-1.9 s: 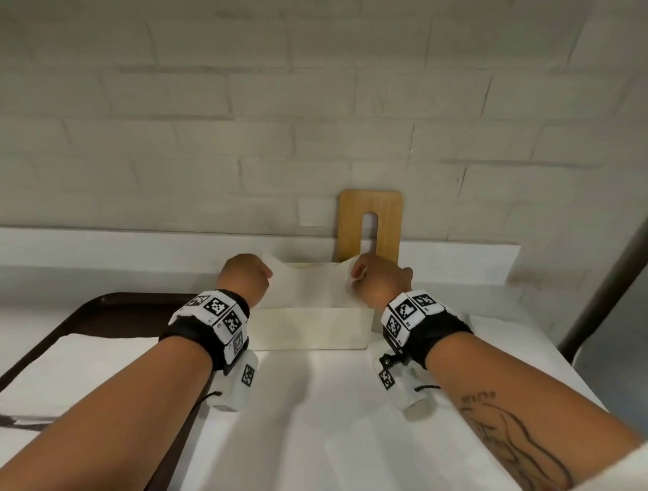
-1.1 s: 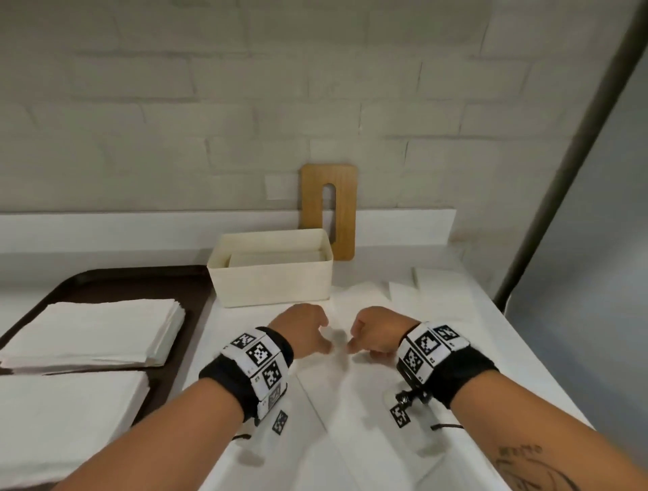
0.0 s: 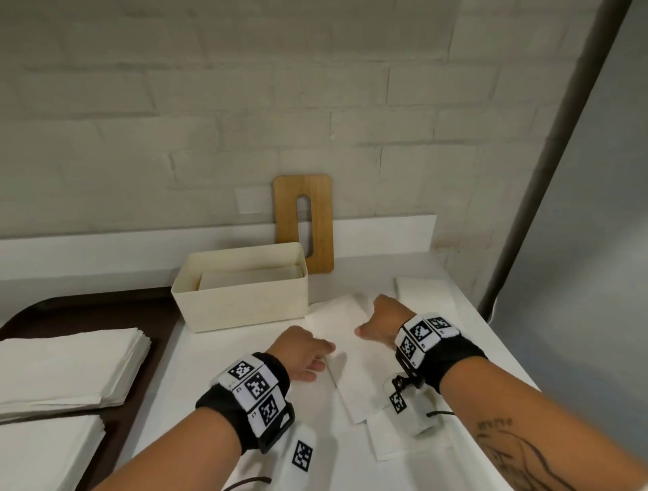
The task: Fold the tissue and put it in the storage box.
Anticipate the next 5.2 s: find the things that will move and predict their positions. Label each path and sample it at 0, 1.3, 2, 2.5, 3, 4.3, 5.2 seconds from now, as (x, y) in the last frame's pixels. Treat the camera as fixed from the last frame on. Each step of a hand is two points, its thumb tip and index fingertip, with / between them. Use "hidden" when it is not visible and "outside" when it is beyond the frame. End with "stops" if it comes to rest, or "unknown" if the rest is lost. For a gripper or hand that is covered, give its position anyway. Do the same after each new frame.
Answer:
white folded tissue stack: (349, 354) (275, 350) (269, 314) (270, 327) (285, 316) (272, 333) (271, 339)
left hand: (335, 347)/(325, 347) (260, 332)/(266, 320) (261, 304)/(267, 287) (276, 311)/(264, 285) (254, 349)/(250, 343) (260, 314)/(251, 291) (284, 339)/(274, 303)
right hand: (356, 327)/(375, 313) (310, 336)/(304, 316) (297, 296)/(288, 294) (287, 304)/(292, 290) (325, 293)/(334, 274) (289, 312)/(285, 309) (276, 341)/(279, 307)

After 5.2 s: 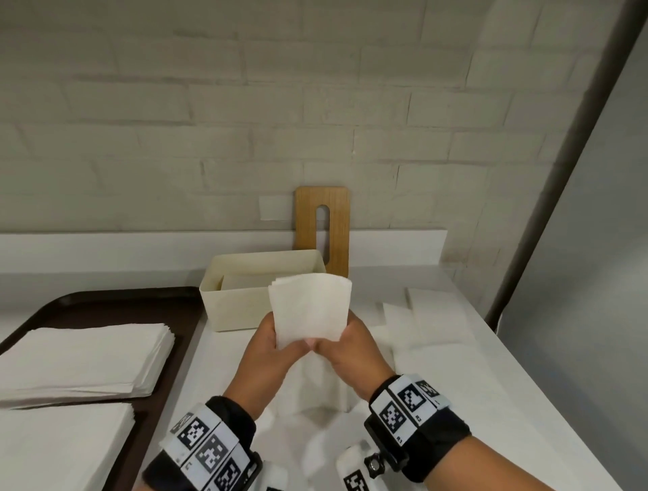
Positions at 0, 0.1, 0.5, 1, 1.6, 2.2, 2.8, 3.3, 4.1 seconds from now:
white folded tissue stack: (312, 332) (306, 333) (283, 296) (270, 230) (271, 277) (270, 282) stops
white folded tissue stack: (446, 382) (446, 382) (446, 382) (446, 382) (446, 382) (446, 382) (464, 427) (437, 373) (305, 344)
left hand: (315, 337)/(302, 303) (313, 321)/(300, 295) (258, 249)/(254, 245) (220, 236)/(218, 230) (229, 274)/(221, 278) (344, 282)/(346, 286) (447, 399)/(440, 401) (442, 373)/(442, 360) (297, 335)/(281, 304)
right hand: (304, 339)/(307, 307) (304, 340)/(306, 312) (309, 352)/(313, 339) (319, 222)/(330, 223) (314, 274)/(316, 279) (470, 300)/(468, 307) (476, 417)/(503, 426) (445, 365)/(439, 339) (302, 328)/(312, 307)

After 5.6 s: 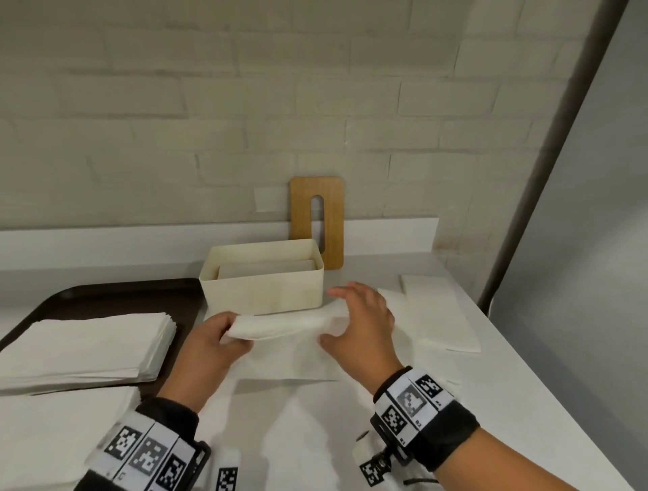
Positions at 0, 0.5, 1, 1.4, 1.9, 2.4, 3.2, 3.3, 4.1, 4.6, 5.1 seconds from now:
white folded tissue stack: (289, 342) (286, 299) (294, 314) (288, 305) (282, 335) (287, 344) (276, 288) (273, 256) (270, 267) (264, 266) (267, 272)
left hand: (253, 337)/(258, 327) (288, 319)/(280, 285) (295, 363)/(291, 338) (228, 321)/(228, 310) (235, 344)/(237, 330) (243, 356)/(239, 346) (222, 289)/(208, 270) (219, 252)/(195, 235) (224, 267)/(221, 263) (252, 274)/(246, 278) (245, 279)/(238, 283)
right hand: (319, 331)/(324, 288) (289, 297)/(291, 277) (294, 298)/(298, 279) (338, 308)/(345, 291) (333, 341)/(338, 326) (328, 350)/(337, 334) (332, 288)/(335, 276) (326, 248)/(337, 234) (309, 259)/(307, 261) (270, 290)/(269, 274) (300, 282)/(291, 266)

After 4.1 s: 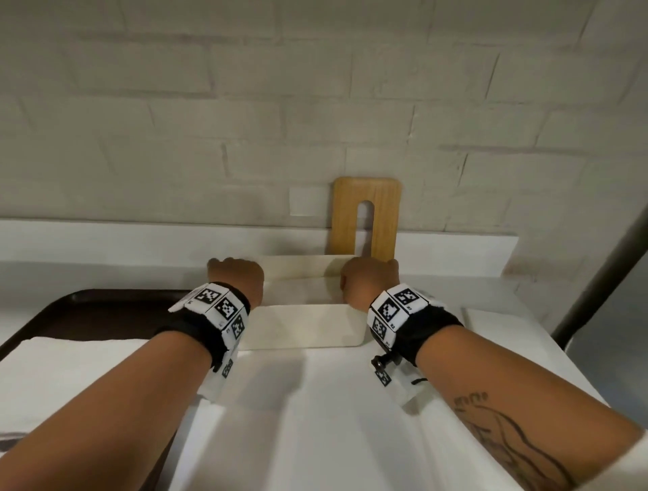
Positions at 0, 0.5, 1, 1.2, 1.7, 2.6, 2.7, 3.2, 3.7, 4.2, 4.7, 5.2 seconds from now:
white folded tissue stack: (511, 339) (511, 339) (511, 339) (511, 339) (502, 346) (487, 359) (489, 345) (441, 284) (339, 372) (348, 360) (320, 386) (321, 388)
left hand: (248, 285)/(245, 278) (281, 294)/(272, 296) (272, 299)/(263, 301) (273, 304)/(262, 300) (413, 293)/(401, 305) (516, 369)/(508, 372) (520, 360)/(515, 351) (469, 308)/(467, 268) (336, 406)/(323, 360) (346, 461)/(336, 403) (263, 418)/(261, 396) (255, 423)/(263, 385)
right hand: (352, 284)/(349, 285) (301, 318)/(300, 294) (338, 311)/(328, 287) (318, 307)/(322, 292) (480, 302)/(479, 305) (526, 362)/(544, 358) (524, 355)/(524, 350) (497, 303)/(488, 274) (352, 394)/(360, 364) (380, 347)/(394, 320) (383, 434)/(384, 400) (390, 429)/(386, 405)

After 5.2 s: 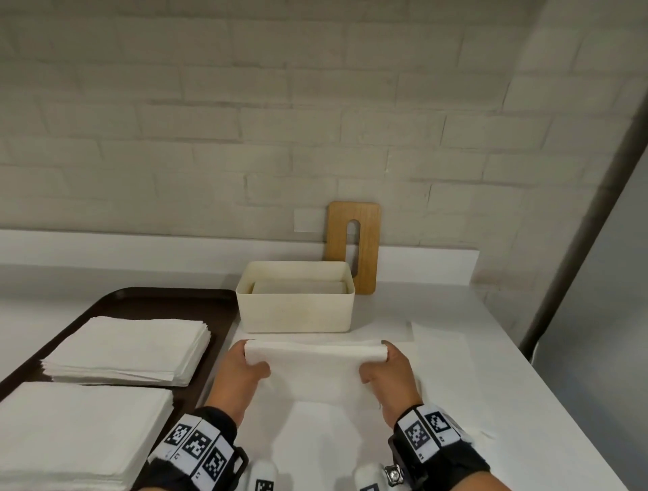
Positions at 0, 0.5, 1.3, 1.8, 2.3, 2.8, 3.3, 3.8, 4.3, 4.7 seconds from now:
white folded tissue stack: (316, 370) (315, 357) (324, 333) (333, 327) (313, 367) (314, 363) (316, 363) (319, 364) (319, 326) (322, 327)
left hand: (265, 372)/(271, 347) (293, 342)/(298, 332) (314, 339)/(315, 301) (294, 363)/(285, 346) (272, 374)/(273, 354) (256, 370)/(265, 352) (267, 365)/(272, 348) (275, 357)/(281, 343) (314, 321)/(306, 291) (316, 332)/(311, 304)
right hand: (363, 379)/(360, 359) (327, 363)/(333, 312) (326, 344)/(339, 299) (363, 328)/(365, 297) (364, 383)/(359, 361) (376, 374)/(370, 362) (377, 374)/(368, 355) (360, 367)/(365, 328) (331, 309)/(330, 291) (326, 330)/(331, 303)

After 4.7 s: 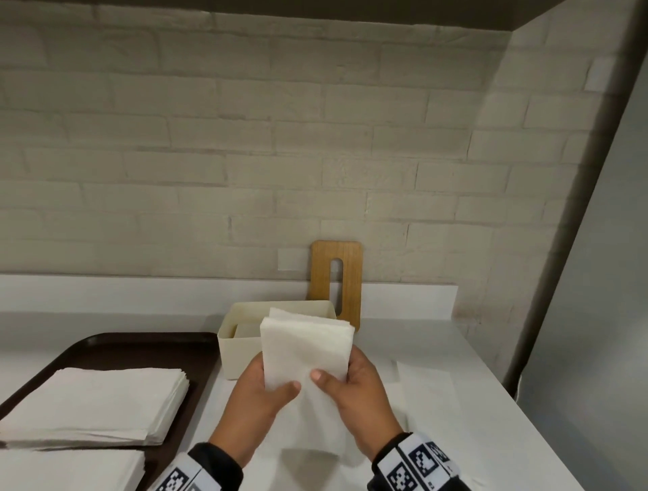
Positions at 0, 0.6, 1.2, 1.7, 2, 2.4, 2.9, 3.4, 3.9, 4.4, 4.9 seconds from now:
white folded tissue stack: (307, 375) (305, 381) (295, 313) (281, 322) (283, 327) (276, 328) (280, 334) stops
white folded tissue stack: (430, 405) (430, 405) (430, 405) (430, 405) (430, 405) (430, 405) (430, 405) (430, 405) (430, 405) (431, 414) (415, 452)
left hand: (300, 379)/(295, 349) (257, 395)/(251, 383) (245, 312)/(228, 291) (236, 318)/(242, 312) (241, 326)/(243, 320) (267, 335)/(260, 337) (260, 342)/(256, 334) (313, 322)/(312, 320) (417, 422)/(405, 419) (421, 420)/(419, 426) (408, 463)/(403, 468)
right hand: (311, 377)/(315, 349) (355, 386)/(360, 368) (340, 314)/(350, 298) (321, 320)/(321, 315) (325, 320)/(325, 320) (281, 338)/(287, 339) (316, 348)/(307, 325) (397, 340)/(397, 340) (460, 433)/(474, 439) (442, 413)/(457, 416) (443, 426)/(461, 440)

